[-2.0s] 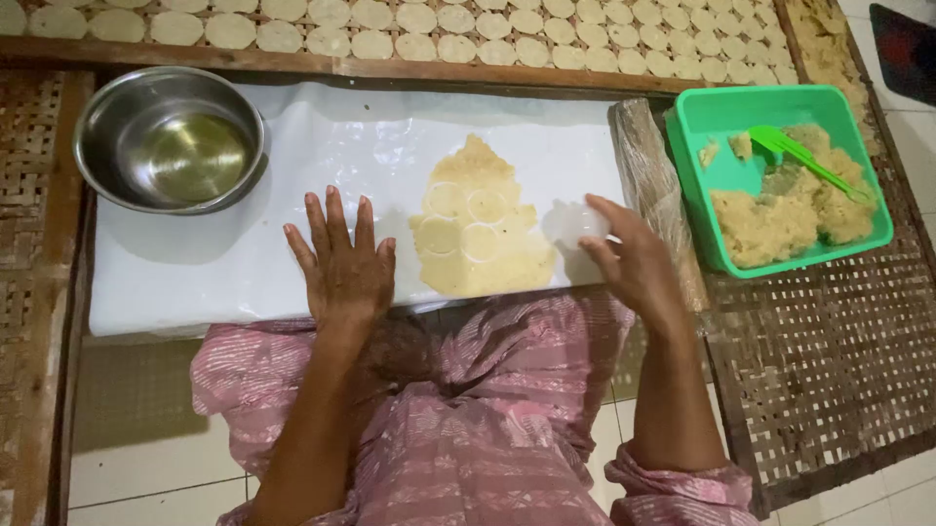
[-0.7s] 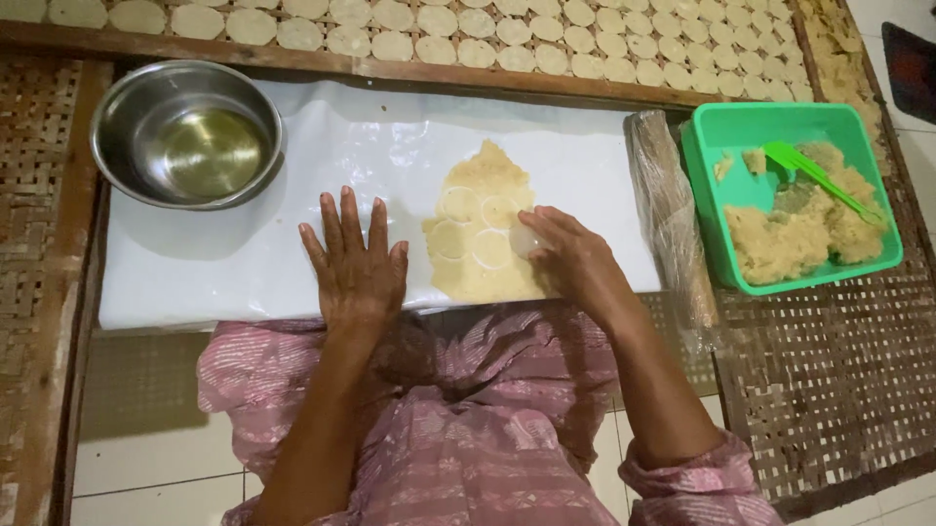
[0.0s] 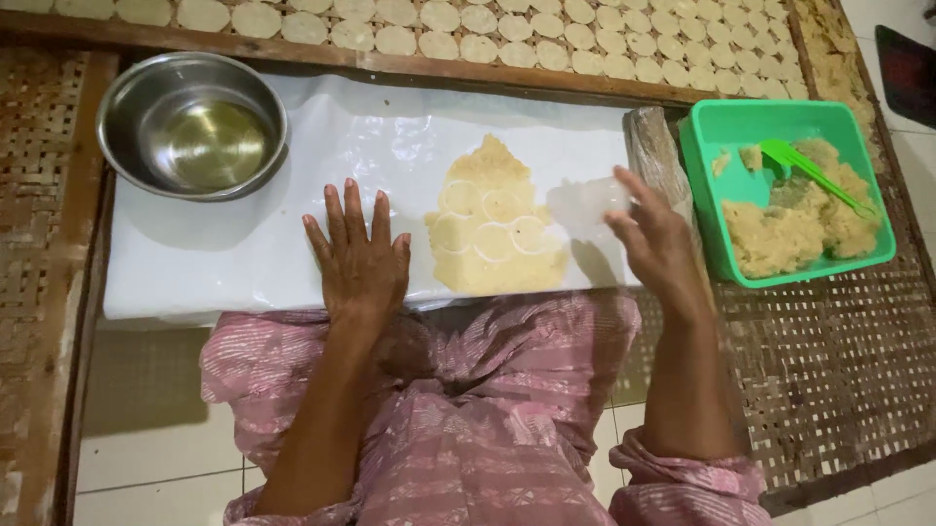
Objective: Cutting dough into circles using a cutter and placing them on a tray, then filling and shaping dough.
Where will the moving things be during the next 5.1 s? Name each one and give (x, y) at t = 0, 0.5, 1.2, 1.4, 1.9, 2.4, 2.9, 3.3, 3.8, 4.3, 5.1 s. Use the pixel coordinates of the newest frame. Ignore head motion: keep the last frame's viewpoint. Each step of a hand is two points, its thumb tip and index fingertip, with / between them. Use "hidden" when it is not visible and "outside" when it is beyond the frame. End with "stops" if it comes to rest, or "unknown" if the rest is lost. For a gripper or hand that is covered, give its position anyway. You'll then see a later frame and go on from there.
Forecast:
small translucent plastic cup cutter: (601, 202) (563, 237) (461, 263) (462, 262) (462, 265) (466, 265) (614, 217) (566, 248) (477, 265) (460, 266) (461, 268)
right hand: (609, 218)/(620, 170) (577, 251)/(577, 207) (463, 284)/(447, 242) (466, 287)/(447, 247) (464, 283)/(450, 243) (471, 288)/(454, 244) (619, 235)/(631, 185) (575, 269)/(574, 222) (483, 283)/(468, 239) (468, 282)/(447, 242) (467, 287)/(450, 249)

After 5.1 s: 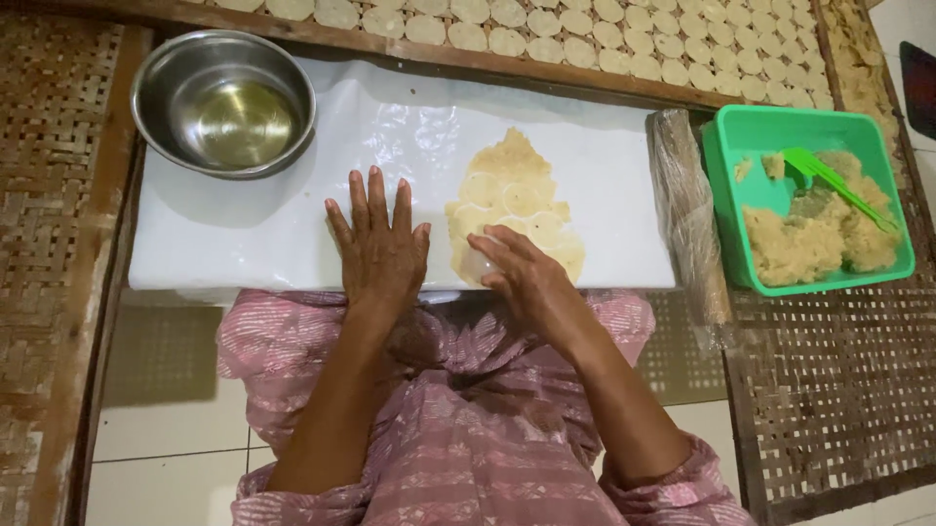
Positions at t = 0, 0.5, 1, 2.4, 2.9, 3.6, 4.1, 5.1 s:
small translucent plastic cup cutter: (480, 262) (485, 260) (612, 237) (542, 262) (543, 261) (585, 234) (618, 198) hidden
left hand: (427, 229)/(400, 183) (429, 229)/(403, 184) (429, 226)/(403, 181) (424, 228)/(399, 182) (424, 228)/(398, 181) (425, 225)/(402, 177) (425, 224)/(401, 174) (472, 230)/(454, 185)
right hand: (485, 281)/(469, 242) (487, 272)/(472, 235) (625, 254)/(636, 208) (546, 282)/(536, 244) (544, 282)/(539, 242) (595, 251)/(599, 208) (622, 212)/(627, 174) (587, 188)/(584, 158)

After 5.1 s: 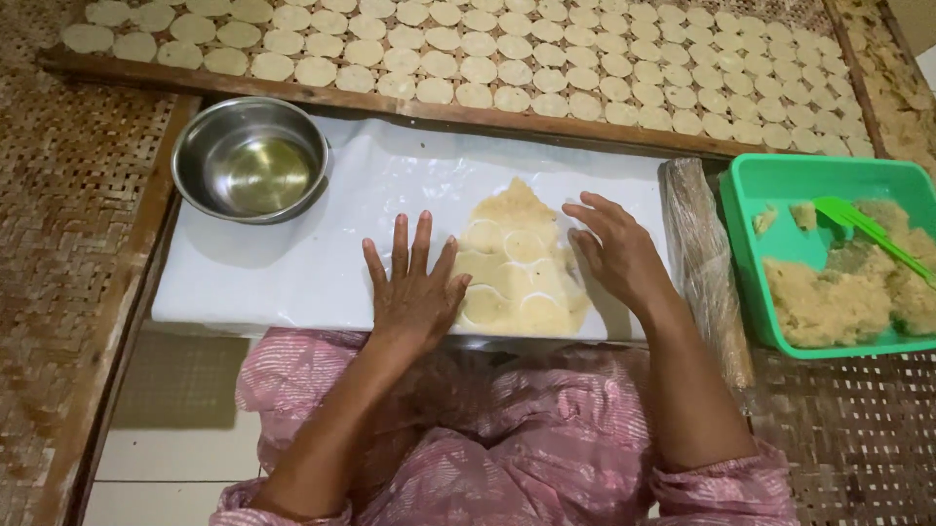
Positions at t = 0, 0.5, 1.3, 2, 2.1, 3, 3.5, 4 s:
large piece of yellow dough trimming: (516, 205) (516, 205) (516, 205) (521, 193) (538, 189) stops
left hand: (465, 280)/(449, 240) (467, 234)/(466, 198) (505, 163)/(501, 153) (473, 156)/(473, 133) (458, 163)/(461, 135) (425, 281)/(419, 241) stops
right hand: (574, 236)/(568, 208) (571, 234)/(566, 206) (555, 227)/(549, 194) (534, 189)/(532, 171) (553, 183)/(549, 164) (516, 264)/(482, 264) (510, 263)/(498, 261) (503, 261)/(494, 260)

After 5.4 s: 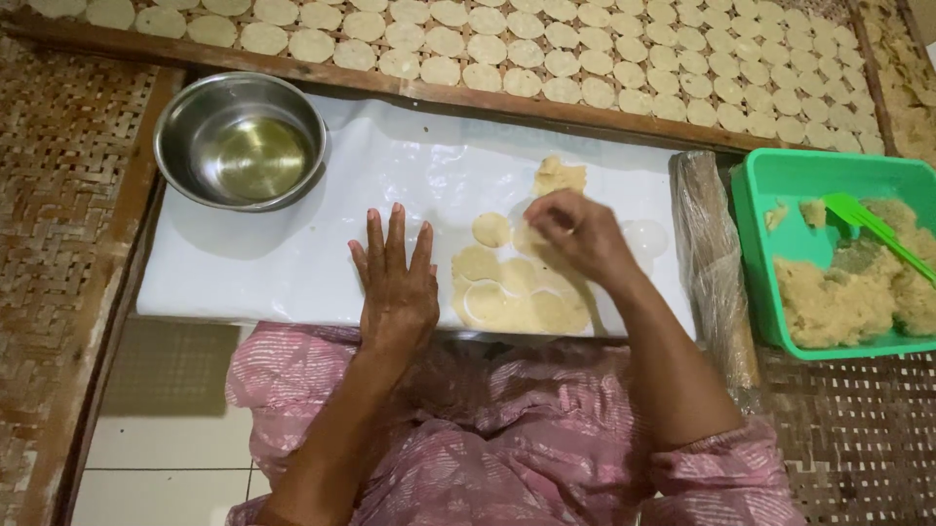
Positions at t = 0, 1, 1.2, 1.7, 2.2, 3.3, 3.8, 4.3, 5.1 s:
small yellow dough scrap: hidden hidden hidden hidden hidden (513, 318) (510, 305) (511, 307) (531, 327)
left hand: (433, 270)/(426, 226) (465, 301)/(459, 260) (467, 316)/(459, 273) (461, 331)/(467, 308) (462, 336)/(471, 321) (435, 296)/(463, 276) (461, 317)/(487, 307) stops
right hand: (534, 224)/(531, 222) (574, 198)/(570, 183) (576, 202)/(570, 184) (579, 209)/(573, 190) (553, 244)/(544, 227) (503, 331)/(513, 302) (521, 316)/(523, 297) (518, 320)/(508, 290) (533, 348)/(529, 339)

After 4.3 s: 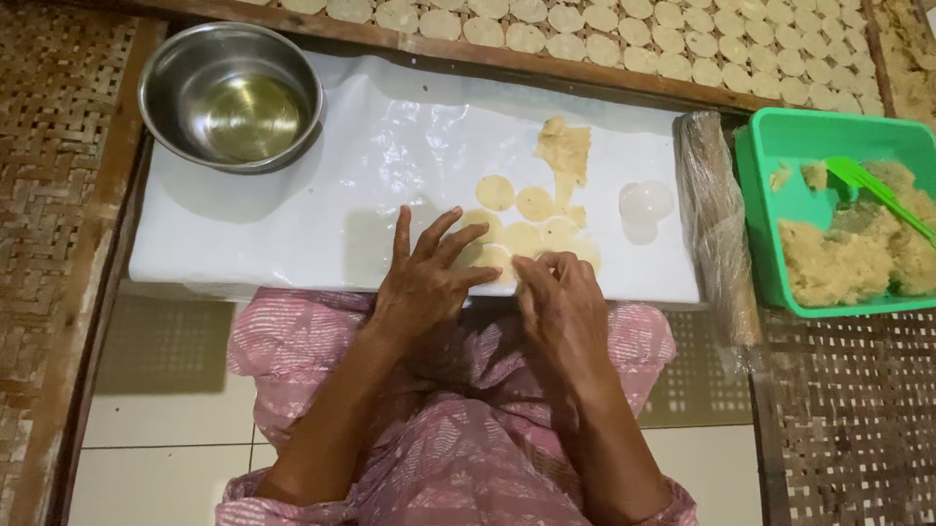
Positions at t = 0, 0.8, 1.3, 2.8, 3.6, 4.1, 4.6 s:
small yellow dough scrap: (518, 273) (536, 295) (621, 290) hidden hidden hidden hidden
left hand: (463, 286)/(493, 274) (463, 285)/(490, 272) (460, 285)/(493, 273) (435, 261)/(473, 233) stops
right hand: (524, 287)/(516, 255) (537, 315)/(534, 306) (645, 291)/(636, 290) (553, 236)/(536, 232) (567, 223)/(541, 216) (588, 238)/(564, 230) (609, 202)/(605, 187)

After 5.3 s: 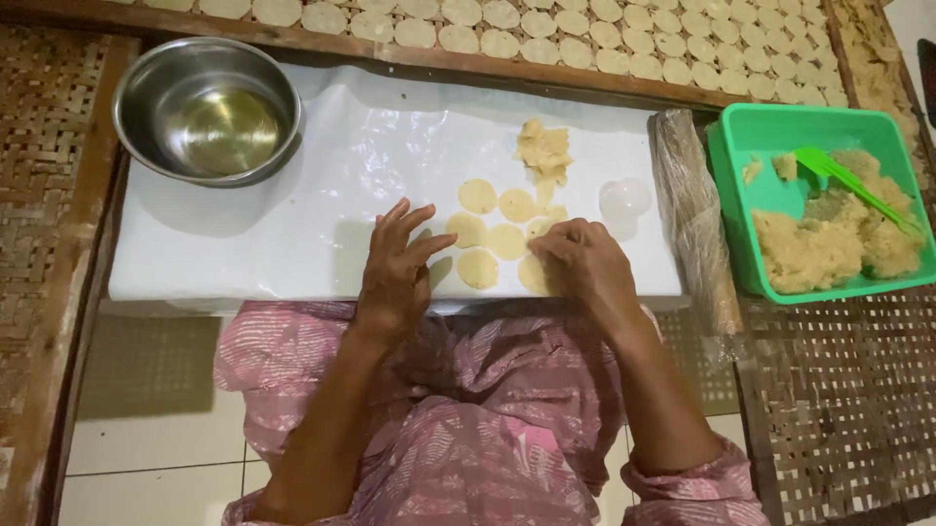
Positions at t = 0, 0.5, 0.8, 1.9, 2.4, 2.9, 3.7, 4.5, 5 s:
right hand: (543, 262)/(533, 244) (562, 258)/(557, 251) (597, 223)/(583, 213) (557, 213)/(545, 205) (583, 154)/(578, 149) (630, 186)/(626, 177) (583, 273)/(573, 251) (583, 299)/(577, 278) (604, 289)/(604, 259)

